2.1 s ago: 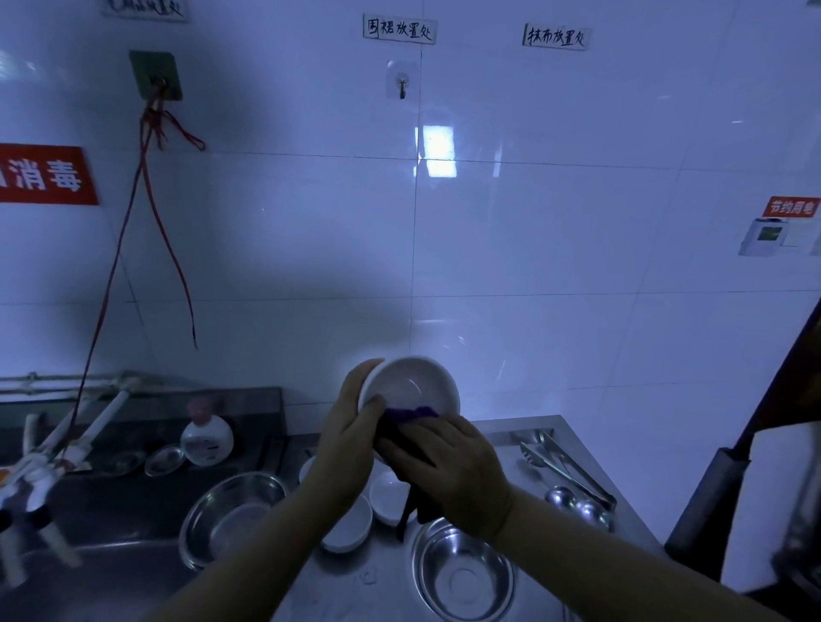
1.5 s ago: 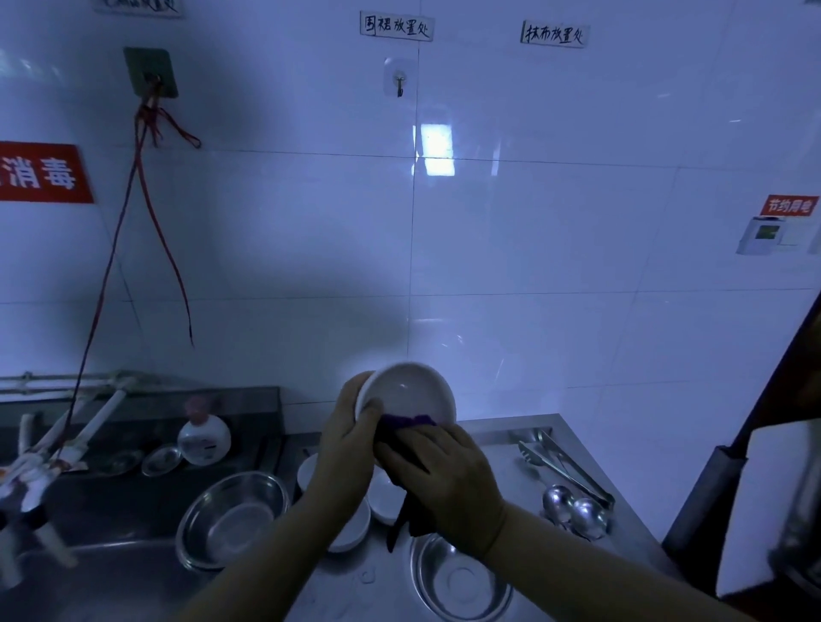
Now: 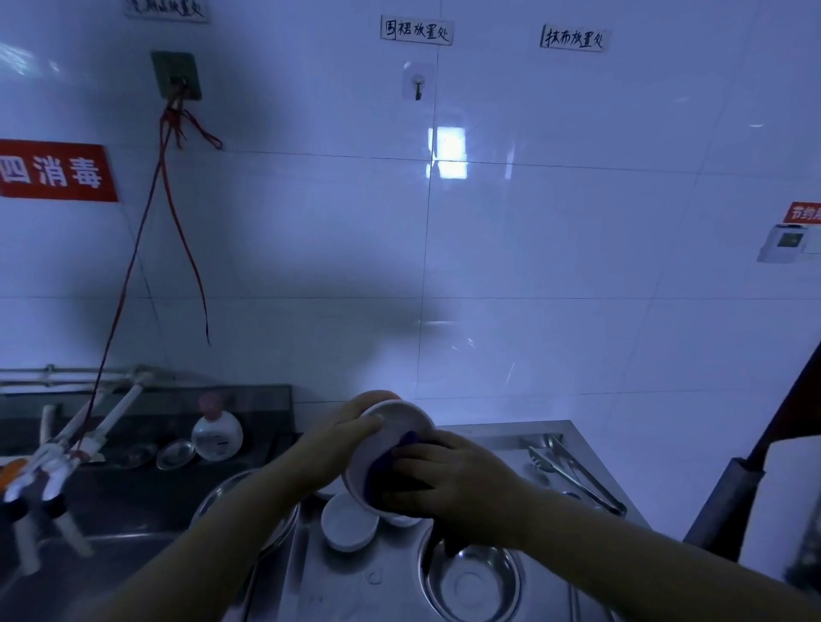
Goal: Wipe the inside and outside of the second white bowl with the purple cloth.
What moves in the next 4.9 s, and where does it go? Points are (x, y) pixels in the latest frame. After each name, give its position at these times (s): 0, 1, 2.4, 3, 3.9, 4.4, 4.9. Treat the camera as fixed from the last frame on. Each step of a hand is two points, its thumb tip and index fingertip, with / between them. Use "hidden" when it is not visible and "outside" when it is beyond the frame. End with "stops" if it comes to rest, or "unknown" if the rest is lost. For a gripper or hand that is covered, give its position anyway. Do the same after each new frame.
purple cloth: (387, 472) (477, 446) (468, 440) (461, 438) (450, 429) (451, 429) (460, 441)
small white bowl: (389, 455) (433, 430) (418, 380) (406, 386) (423, 378) (419, 371) (425, 383)
left hand: (384, 419)/(409, 407) (422, 454)/(426, 447) (387, 386)/(404, 372) (376, 388)/(395, 375) (403, 385)/(418, 371) (391, 374)/(410, 363) (399, 392)/(418, 380)
right hand: (407, 485)/(381, 495) (466, 423)/(477, 378) (466, 412)/(452, 395) (462, 403)/(445, 392) (463, 367)/(446, 332) (432, 426)/(441, 391) (475, 401)/(459, 370)

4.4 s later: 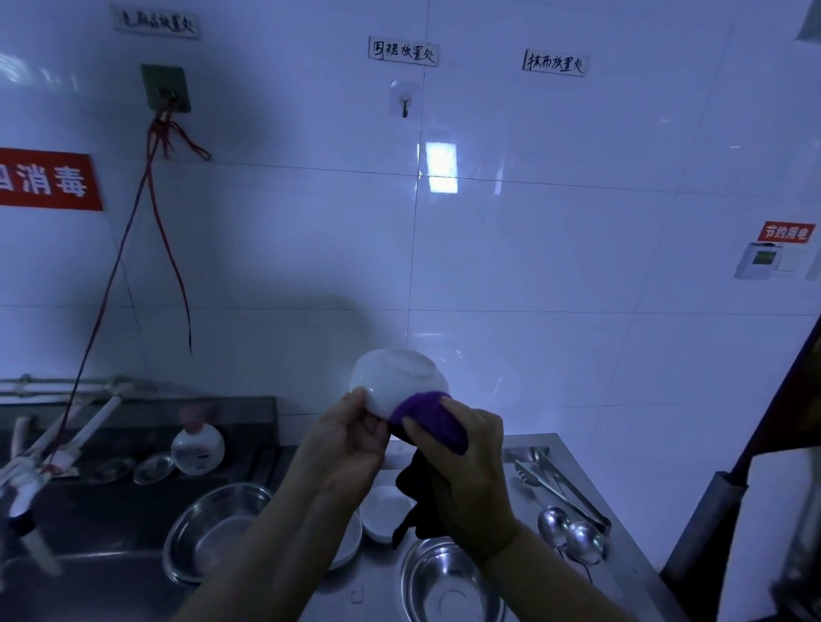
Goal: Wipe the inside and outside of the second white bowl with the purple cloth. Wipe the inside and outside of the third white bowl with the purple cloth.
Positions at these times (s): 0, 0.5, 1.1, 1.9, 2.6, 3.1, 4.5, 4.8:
purple cloth: (427, 442) (436, 455) (434, 478) outside outside outside (458, 558) (435, 481)
small white bowl: (399, 383) (405, 396) (388, 459) outside outside outside outside hidden
small white bowl: (344, 543) (344, 543) (344, 543) (344, 543) (344, 543) (344, 543) (369, 476) (373, 429)
left hand: (369, 387)/(389, 376) (377, 405)/(396, 393) (366, 458)/(383, 443) outside outside (317, 576)/(315, 568) (369, 496)/(352, 468) (376, 454)/(356, 426)
right hand: (410, 440)/(418, 404) (453, 414)/(437, 383) (425, 401)/(388, 394) (383, 557)/(351, 550) (404, 585)/(370, 561) (440, 555)/(416, 537) (454, 499)/(434, 485) (439, 439)/(435, 419)

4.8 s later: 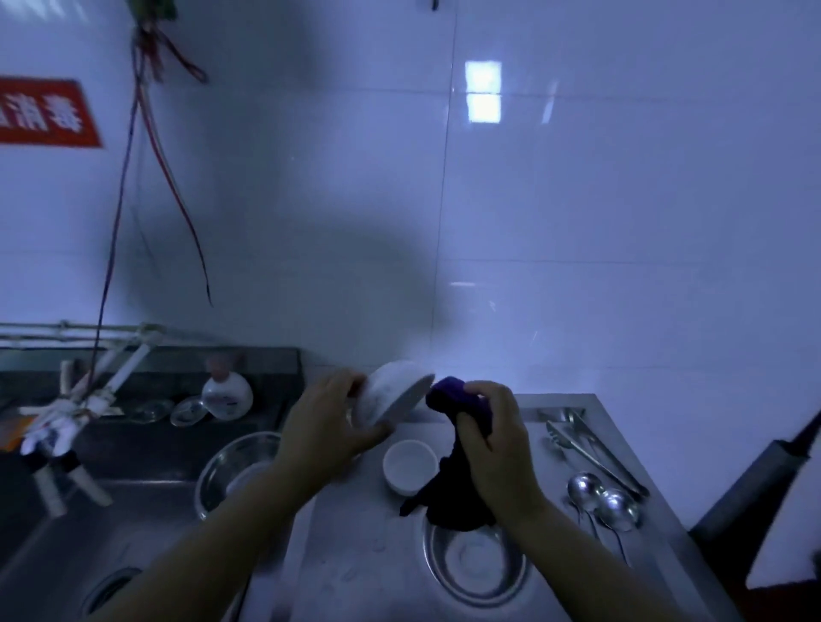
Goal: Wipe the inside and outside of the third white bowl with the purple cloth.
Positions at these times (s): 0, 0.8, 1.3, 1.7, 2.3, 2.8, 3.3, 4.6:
purple cloth: (457, 462) (413, 420) (419, 421) (440, 408) (440, 418) (436, 440) (436, 458) (432, 485)
small white bowl: (391, 395) (423, 384) (446, 369) (450, 362) (455, 390) (448, 419) (450, 383) (446, 377)
left hand: (391, 426)/(370, 395) (383, 366)/(399, 370) (415, 343)/(428, 334) (427, 376)/(424, 331) (428, 396)/(444, 350) (430, 386)/(457, 366) (409, 371)/(427, 345) (407, 382)/(417, 350)
right hand: (464, 413)/(459, 393) (404, 441)/(387, 420) (391, 436)/(391, 397) (418, 425)/(409, 398) (437, 441)/(427, 426) (440, 462)/(419, 452) (406, 452)/(398, 421) (391, 450)/(395, 412)

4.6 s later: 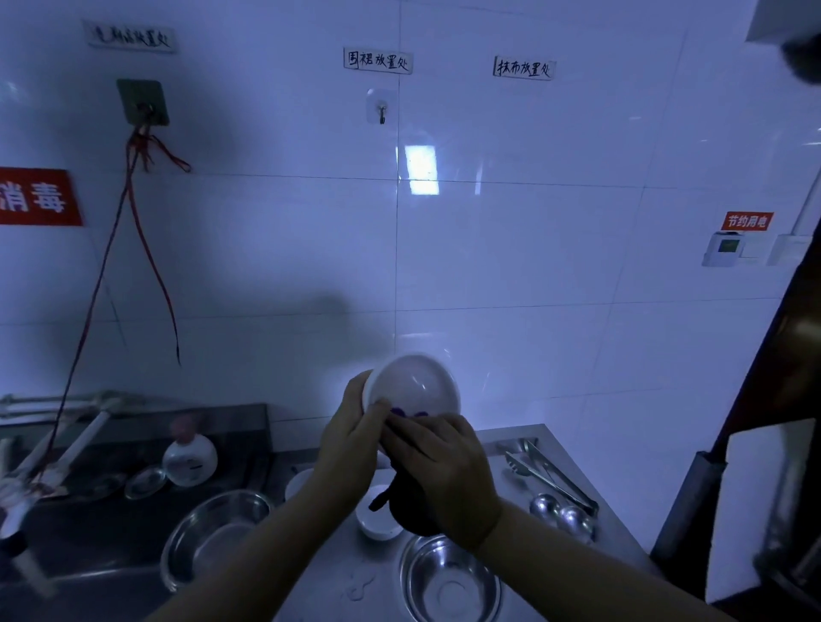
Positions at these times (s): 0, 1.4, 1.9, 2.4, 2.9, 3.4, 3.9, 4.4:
purple cloth: (408, 481) (433, 412) (448, 440) (426, 419) (422, 418) (397, 408) (389, 397) (414, 434)
small white bowl: (412, 399) (409, 424) (415, 407) (391, 391) (386, 401) (381, 396) (379, 380) (388, 386)
left hand: (383, 399)/(388, 374) (411, 438)/(419, 427) (399, 423)/(416, 402) (366, 398)/(387, 380) (358, 406)/(384, 391) (369, 397)/(386, 383) (363, 390)/(391, 382) (353, 388)/(370, 375)
right hand: (373, 456)/(374, 425) (424, 389)/(412, 357) (453, 361)/(424, 340) (426, 404)/(417, 374) (420, 398)/(410, 379) (395, 391)/(384, 363) (382, 406)/(368, 391) (441, 372)/(422, 348)

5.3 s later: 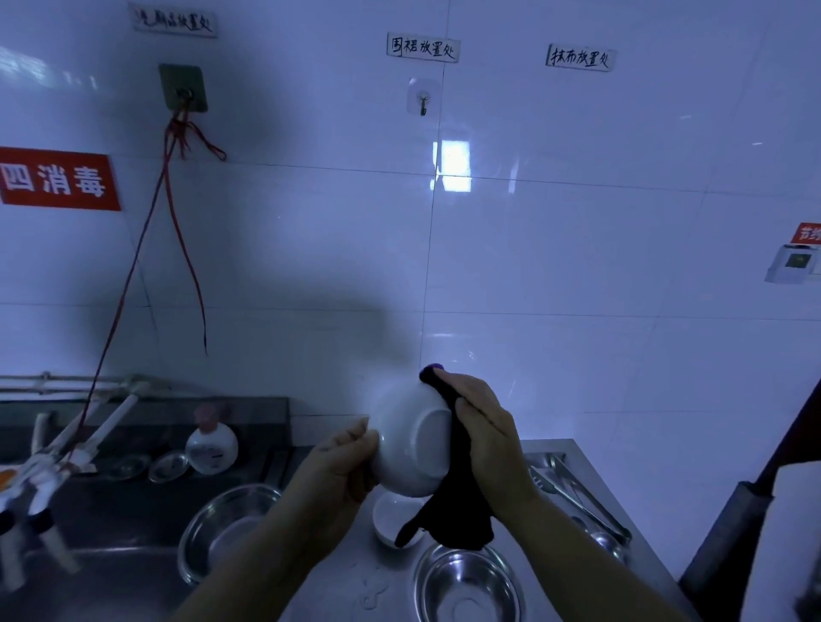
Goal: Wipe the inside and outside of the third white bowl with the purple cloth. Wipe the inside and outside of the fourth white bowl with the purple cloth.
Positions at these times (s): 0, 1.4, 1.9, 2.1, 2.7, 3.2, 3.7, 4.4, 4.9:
purple cloth: (455, 487) outside outside (446, 618) (494, 574) (497, 588) (463, 586) (388, 451) (396, 493)
small white bowl: (410, 437) hidden outside outside outside outside outside hidden hidden
small white bowl: (398, 521) (398, 521) (398, 521) (398, 521) (403, 508) (394, 504) (388, 488) (390, 427) (416, 460)
right hand: (455, 401)/(431, 376) (397, 556)/(373, 539) (424, 562)/(401, 546) (442, 550)/(422, 535) (497, 524)/(478, 506) (497, 534)/(480, 515) (465, 521)/(449, 499) (384, 471)/(379, 444) (402, 501)/(395, 489)

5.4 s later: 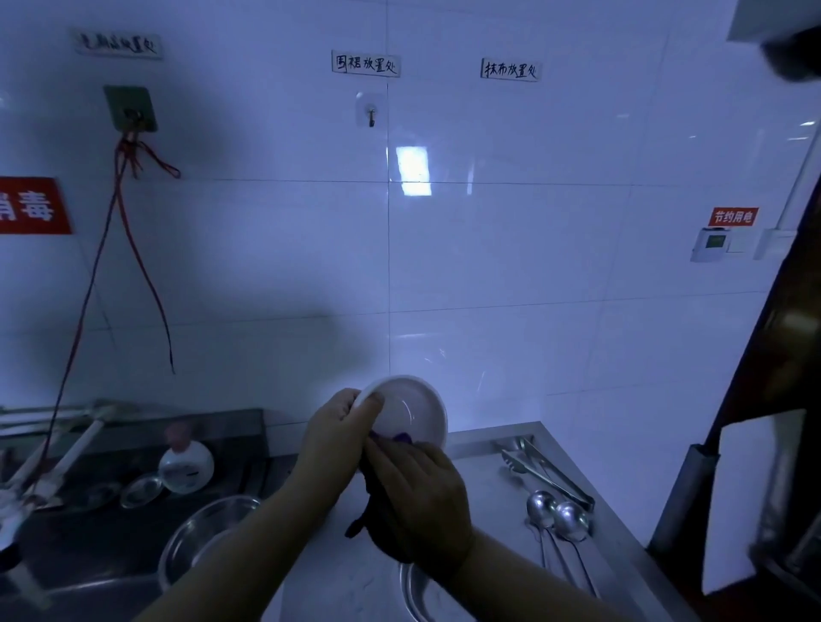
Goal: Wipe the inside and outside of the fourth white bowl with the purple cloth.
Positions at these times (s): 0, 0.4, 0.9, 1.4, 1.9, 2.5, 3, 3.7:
purple cloth: (382, 500) (394, 479) (384, 461) (384, 446) (398, 478) (396, 482) (397, 475) (398, 491)
small white bowl: (400, 418) (398, 396) (391, 437) (401, 416) (407, 390) (397, 396) (400, 383) (395, 398)
left hand: (374, 393)/(380, 410) (381, 402)/(378, 378) (381, 406)/(404, 383) (379, 397)/(395, 377) (376, 392)/(382, 360) (366, 392)/(371, 377) (385, 402)/(380, 379) (373, 403)/(371, 375)
right hand: (357, 480)/(356, 446) (374, 448)/(367, 422) (398, 459)/(384, 450) (393, 451)/(381, 440) (375, 444)/(375, 418) (369, 451)/(367, 428) (374, 431)/(375, 411) (370, 453)/(367, 428)

